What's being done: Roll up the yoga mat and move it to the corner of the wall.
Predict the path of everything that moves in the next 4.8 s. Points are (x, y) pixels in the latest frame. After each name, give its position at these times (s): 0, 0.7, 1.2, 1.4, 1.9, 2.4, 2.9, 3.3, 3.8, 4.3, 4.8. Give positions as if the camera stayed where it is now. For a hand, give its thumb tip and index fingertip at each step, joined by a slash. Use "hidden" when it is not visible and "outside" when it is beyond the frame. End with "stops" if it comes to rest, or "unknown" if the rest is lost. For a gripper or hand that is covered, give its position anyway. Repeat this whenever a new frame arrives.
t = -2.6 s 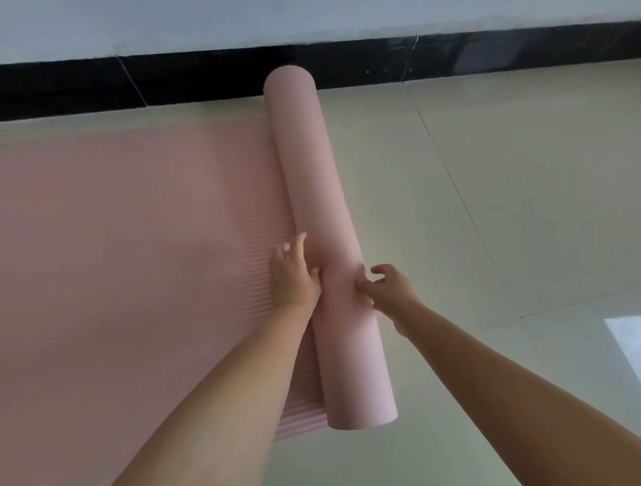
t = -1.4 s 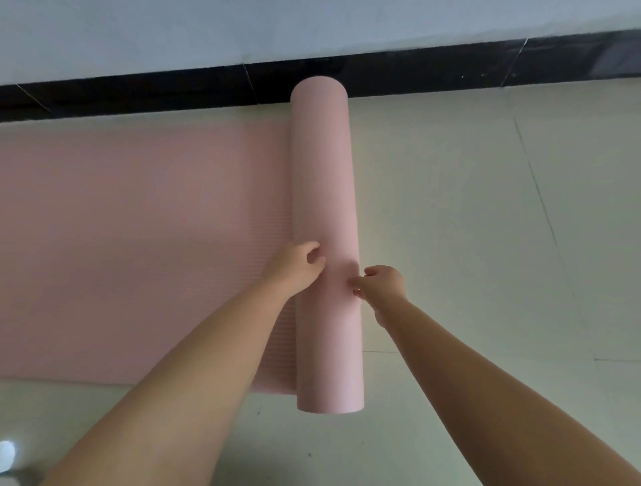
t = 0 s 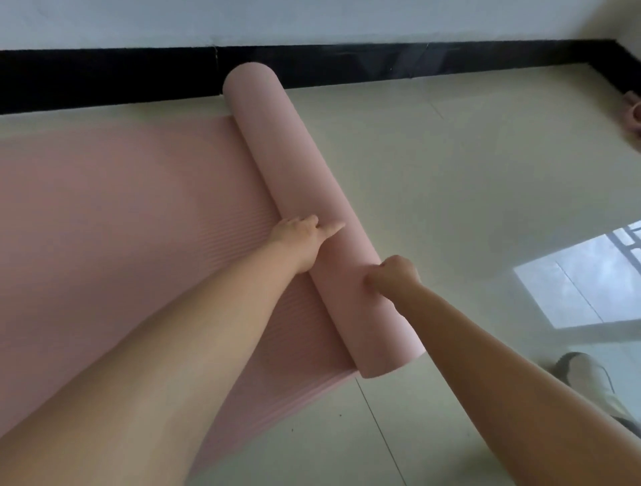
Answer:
pink yoga mat: (295, 225) (261, 239) (225, 254) (225, 258) (199, 275) (134, 291) (15, 301) outside outside outside outside
left hand: (305, 237)/(337, 214) (261, 259)/(298, 237) (203, 285)/(242, 249) (213, 284)/(223, 260) (206, 292)/(229, 244) (193, 309)/(207, 269) (29, 334)/(85, 309) outside/(10, 336) outside outside outside
right hand: (378, 276)/(377, 283) (348, 295)/(348, 270) (290, 307)/(287, 289) (278, 305)/(276, 289) (258, 351)/(261, 322) (200, 369)/(231, 349) (122, 412)/(152, 357) (44, 413)/(66, 423) outside/(75, 408) outside outside

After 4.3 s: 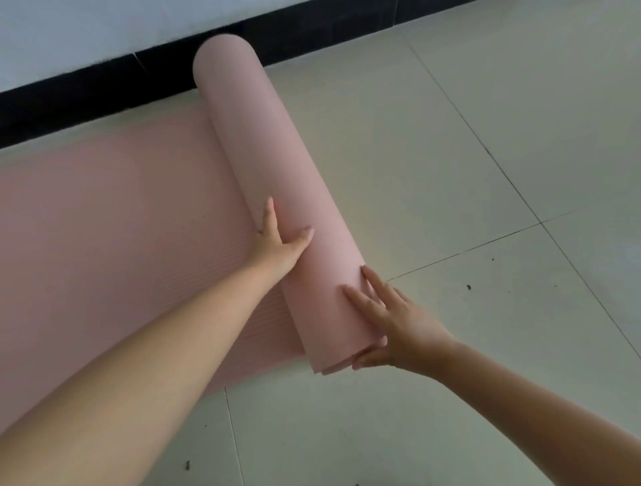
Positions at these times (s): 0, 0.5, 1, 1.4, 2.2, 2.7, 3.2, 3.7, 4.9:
pink yoga mat: (275, 210) (289, 203) (258, 214) (204, 230) (135, 262) (69, 276) (6, 294) outside outside
left hand: (311, 226)/(266, 195) (322, 233)/(283, 196) (259, 259)/(264, 207) (196, 280)/(233, 237) (165, 247)/(166, 231) (76, 258)/(91, 245) (12, 273)/(29, 260) outside outside
right hand: (347, 362)/(346, 268) (348, 332)/(352, 275) (330, 292)/(345, 261) (299, 308)/(301, 273) (219, 295)/(216, 299) (138, 312)/(143, 304) (68, 316)/(87, 319) (27, 327)/(14, 324) outside

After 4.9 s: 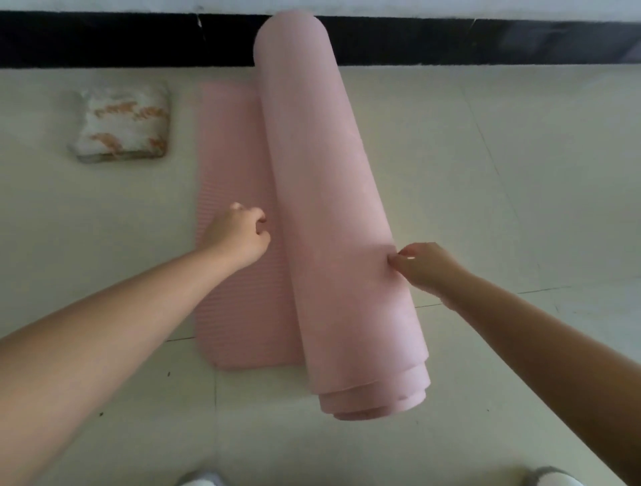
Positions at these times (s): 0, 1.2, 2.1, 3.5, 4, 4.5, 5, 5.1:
pink yoga mat: (325, 220) (272, 223) (296, 124) hidden hidden hidden hidden hidden
left hand: (262, 229)/(260, 214) (211, 182)/(215, 195) outside/(238, 74) unknown
right hand: (389, 253)/(398, 266) (296, 140)/(311, 149) outside unknown

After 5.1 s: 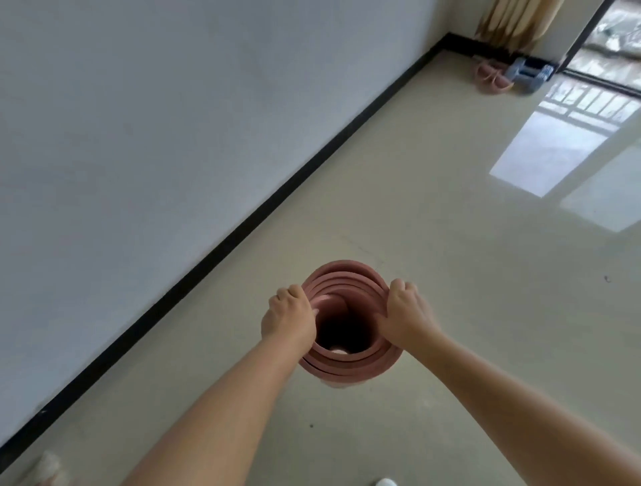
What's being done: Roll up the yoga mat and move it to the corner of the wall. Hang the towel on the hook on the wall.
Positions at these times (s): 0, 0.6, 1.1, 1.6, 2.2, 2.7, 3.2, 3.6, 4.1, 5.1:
pink yoga mat: (345, 323) (526, 76) outside outside outside outside outside outside outside hidden
left hand: (314, 301)/(289, 286) (501, 49)/(476, 37) outside outside outside outside outside outside outside (607, 18)/(604, 34)
right hand: (377, 306)/(389, 294) (576, 62)/(582, 52) outside outside outside outside outside outside outside (580, 7)/(558, 17)

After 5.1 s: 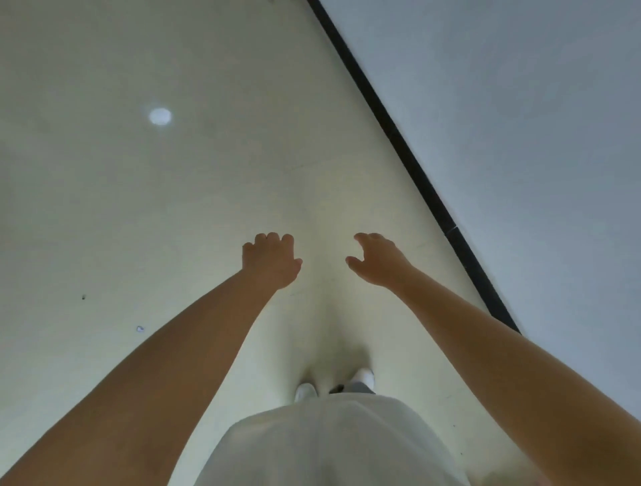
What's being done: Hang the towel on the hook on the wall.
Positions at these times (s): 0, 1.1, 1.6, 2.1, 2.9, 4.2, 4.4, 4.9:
left hand: (299, 254)/(282, 241) outside outside outside outside outside outside outside
right hand: (348, 256)/(357, 235) outside outside outside outside outside outside outside

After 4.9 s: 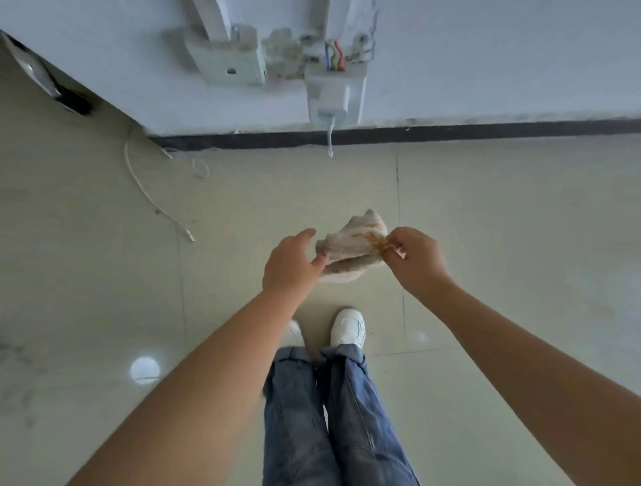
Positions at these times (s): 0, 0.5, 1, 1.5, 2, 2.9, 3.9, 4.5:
cream towel with orange leaf pattern: (353, 246) outside hidden hidden hidden hidden hidden hidden
left hand: (324, 250)/(312, 230) outside unknown
right hand: (384, 248)/(385, 247) outside unknown

